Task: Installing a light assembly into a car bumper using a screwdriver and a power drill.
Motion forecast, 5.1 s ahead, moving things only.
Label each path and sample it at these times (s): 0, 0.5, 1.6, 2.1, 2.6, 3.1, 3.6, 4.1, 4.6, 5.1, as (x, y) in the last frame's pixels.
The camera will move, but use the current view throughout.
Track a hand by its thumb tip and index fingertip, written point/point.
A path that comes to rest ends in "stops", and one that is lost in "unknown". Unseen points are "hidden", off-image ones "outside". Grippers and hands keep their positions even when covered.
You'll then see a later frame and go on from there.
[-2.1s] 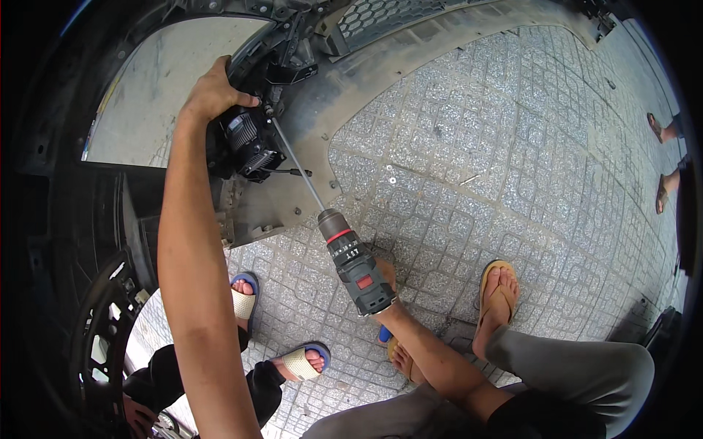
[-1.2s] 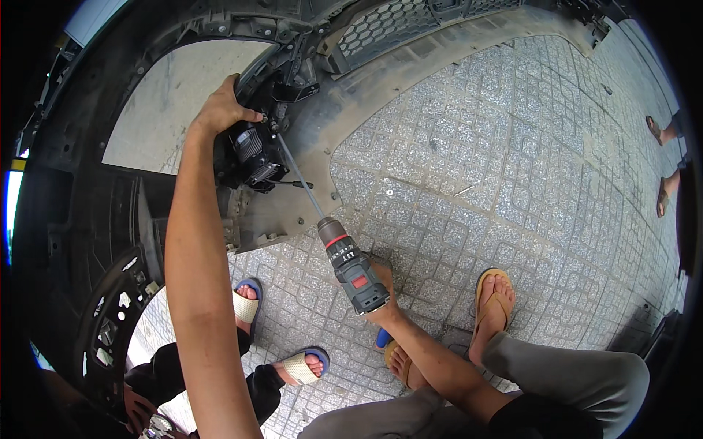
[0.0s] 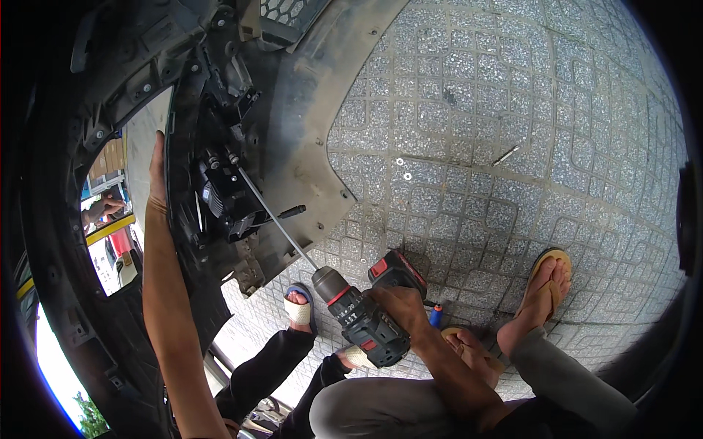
gray and red cordless drill: (368, 322) (362, 327) (353, 323) (355, 326) (352, 327) (352, 328) (367, 318) (483, 296) (625, 204) hidden
long metal screwdriver bit: (278, 218) (277, 221) (274, 222) (278, 226) (274, 223) (274, 225) (282, 215) (352, 141) (415, 69) (556, 106)
left hand: (159, 133)/(191, 130) (160, 133)/(189, 127) (236, 150)/(228, 141) (237, 150)/(228, 138) (234, 148)/(228, 141) (234, 150)/(228, 142) (233, 147)/(233, 134) (248, 139)/(248, 123) (449, 270)/(427, 258) (414, 293)/(404, 291)
right hand: (368, 317)/(365, 298) (364, 316)/(362, 301) (357, 313)/(358, 298) (359, 314)/(359, 299) (356, 315)/(359, 300) (356, 316)/(358, 302) (363, 319)/(362, 295) (462, 295)/(469, 284) (598, 228)/(604, 222) unknown

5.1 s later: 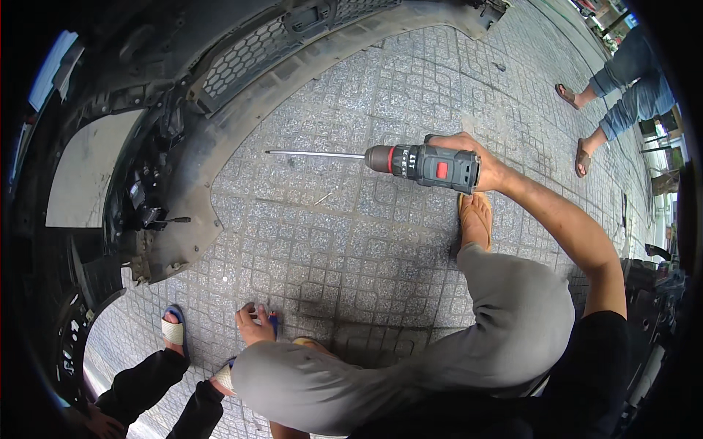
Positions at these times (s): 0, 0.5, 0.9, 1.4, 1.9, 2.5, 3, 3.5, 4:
gray and red cordless drill: (434, 166) (503, 132) (524, 104) (544, 60) (520, 57) (512, 58) (510, 54) (513, 52) (517, 47)
long metal screwdriver bit: (315, 154) (438, 64) (477, 46) (485, 17) (477, 15) (465, 20) (466, 17) (465, 13) (470, 11)
left hand: (263, 312)/(254, 310) (285, 220)/(275, 206) (332, 112)/(324, 102) (457, 10)/(457, 19) outside/(462, 1) outside/(457, 3) outside/(457, 1) outside outside
right hand: (436, 182)/(428, 166) (491, 140)/(489, 133) (514, 104)/(514, 104) (538, 63)/(536, 62) (513, 55)/(511, 59) (505, 57)/(502, 58) (505, 53)/(501, 56) (507, 51)/(501, 53) (512, 45)/(506, 50)

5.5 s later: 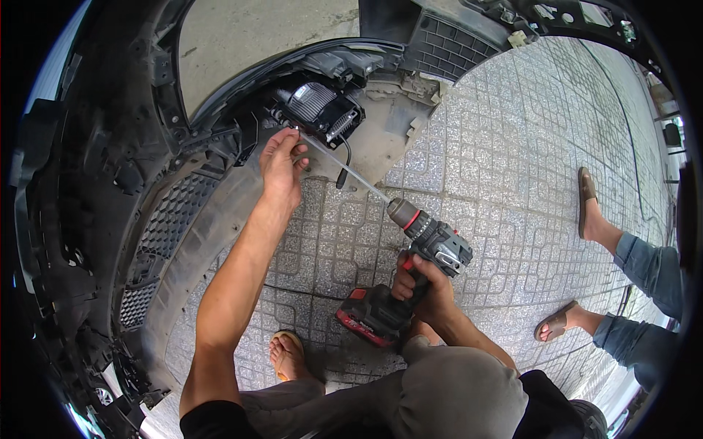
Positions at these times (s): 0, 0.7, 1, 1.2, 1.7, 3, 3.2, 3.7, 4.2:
gray and red cordless drill: (432, 247) (429, 251) (428, 251) (429, 251) (427, 251) (429, 252) (452, 270) (538, 278) (526, 269)
long metal screwdriver bit: (343, 166) (340, 166) (338, 167) (340, 167) (339, 166) (340, 168) (354, 185) (494, 156) (515, 163)
left hand: (292, 134)/(293, 130) (283, 132)/(290, 130) (282, 131)/(289, 128) (283, 131)/(289, 127) (286, 130)/(291, 128) (280, 122)/(289, 127) (283, 122)/(291, 126) (276, 123)/(285, 124) (277, 134)/(286, 136)
right hand: (417, 258)/(402, 263) (410, 264)/(400, 270) (409, 264)/(400, 270) (411, 263)/(400, 270) (410, 262)/(400, 269) (408, 266)/(397, 265) (436, 284)/(421, 282) (513, 285)/(513, 267) (505, 269)/(504, 267)

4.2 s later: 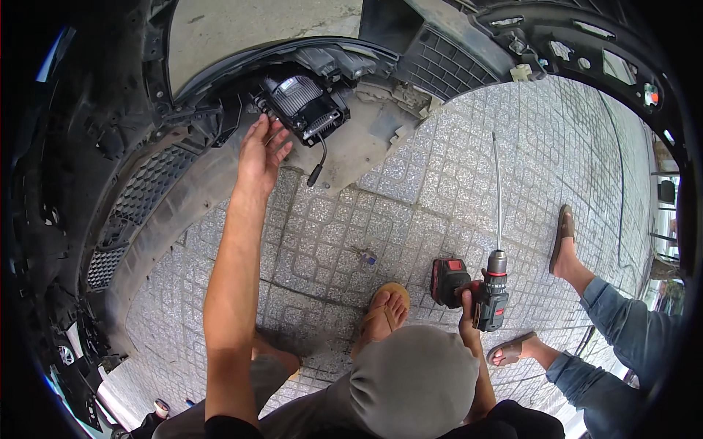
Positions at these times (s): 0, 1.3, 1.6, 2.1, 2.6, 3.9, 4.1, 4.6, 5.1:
gray and red cordless drill: (489, 295) (436, 253) (437, 252) (439, 252) (438, 251) (450, 241) (450, 254) (479, 293) (449, 274)
long metal screwdriver bit: (499, 190) (365, 149) (366, 149) (367, 148) (366, 146) (377, 148) (383, 154) (484, 197) (461, 198)
left hand: (264, 117)/(273, 120) (375, 162)/(374, 148) (378, 161)/(378, 149) (377, 160)/(379, 149) (378, 158)/(380, 147) (266, 112)/(273, 117) (268, 111)/(276, 115) (273, 107)/(283, 113) (274, 112)/(286, 114)
right hand: (468, 291)/(467, 289) (414, 260)/(397, 255) (418, 256)/(401, 253) (417, 257)/(401, 253) (413, 258)/(399, 253) (440, 254)/(420, 250) (433, 267)/(418, 258) (466, 298)/(483, 286) (452, 293)/(464, 265)

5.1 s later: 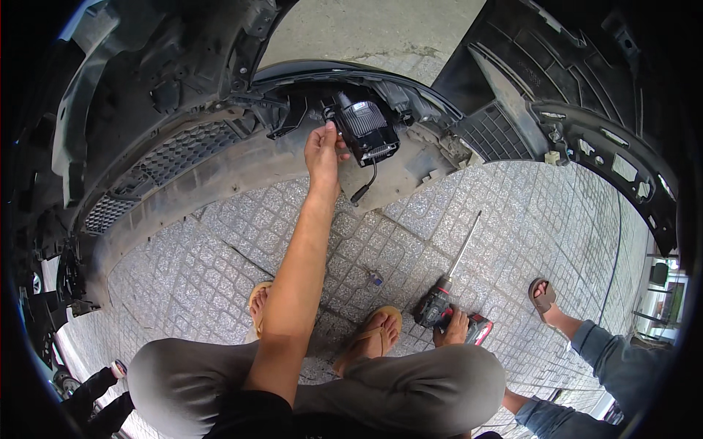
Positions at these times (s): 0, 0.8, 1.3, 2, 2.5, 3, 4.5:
gray and red cordless drill: (439, 309) (442, 314) (442, 314) (448, 328) (449, 335) (457, 329) (371, 272)
long metal screwdriver bit: (465, 244) (470, 233) (470, 233) (487, 254) (455, 249) (467, 246) hidden
left hand: (328, 124)/(337, 130) (337, 116)/(339, 123) (327, 107)/(327, 119) (462, 324)/(457, 278) (455, 292)/(435, 284) (470, 300)/(461, 306) (332, 254)/(333, 265)
right hand: (437, 328)/(455, 304) (379, 126)/(383, 136) (442, 242)/(454, 242) (459, 282)/(461, 292) (423, 341)/(444, 319) (504, 286)/(502, 270) (351, 280)/(362, 220)

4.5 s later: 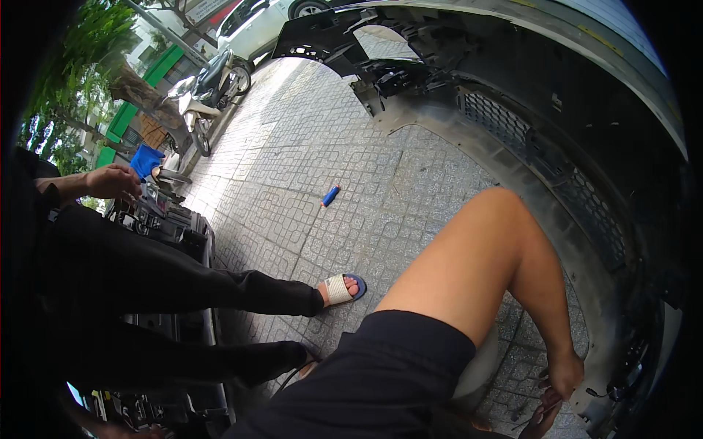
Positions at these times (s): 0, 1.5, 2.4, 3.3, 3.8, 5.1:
gray and red cordless drill: (540, 424) outside stops
long metal screwdriver bit: hidden outside hidden outside (596, 436) (599, 431)
blue and orange screwdriver handle: (331, 195) (561, 354) outside outside outside outside
left hand: (559, 397)/(545, 397) (526, 349)/(537, 356) outside (541, 438)/(543, 433) (608, 413)/(609, 408) (609, 407)/(611, 403)

